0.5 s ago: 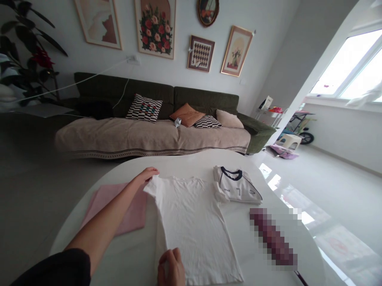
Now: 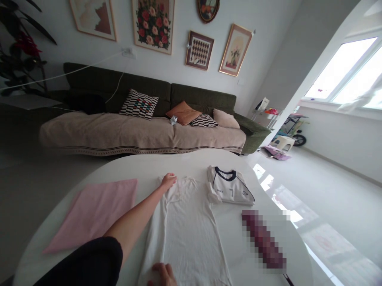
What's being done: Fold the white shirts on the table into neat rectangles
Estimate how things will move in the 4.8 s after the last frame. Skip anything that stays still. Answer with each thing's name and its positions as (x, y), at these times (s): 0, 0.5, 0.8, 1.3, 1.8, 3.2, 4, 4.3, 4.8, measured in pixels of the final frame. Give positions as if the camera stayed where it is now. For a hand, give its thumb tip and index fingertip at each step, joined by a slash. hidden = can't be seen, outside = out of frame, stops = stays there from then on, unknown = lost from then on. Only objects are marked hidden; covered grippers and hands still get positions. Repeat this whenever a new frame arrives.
plain white T-shirt: (185, 228) (184, 228) (180, 225) (180, 219) (183, 225) (184, 227) (175, 225) (174, 225) (175, 231)
left hand: (177, 176)/(176, 175) (161, 200)/(163, 190) (156, 202)/(161, 193) stops

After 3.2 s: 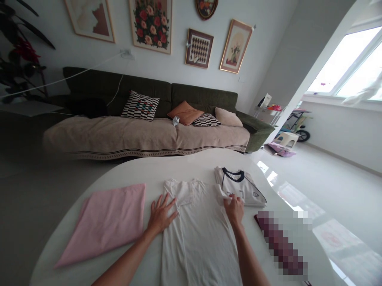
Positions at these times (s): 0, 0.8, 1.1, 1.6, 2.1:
plain white T-shirt: (197, 232) (187, 230) (188, 231) (188, 237) (185, 239)
right hand: (228, 198)/(231, 194) (183, 204)/(179, 199) (173, 217)/(167, 204) (223, 268)/(216, 264) (202, 247)/(201, 230)

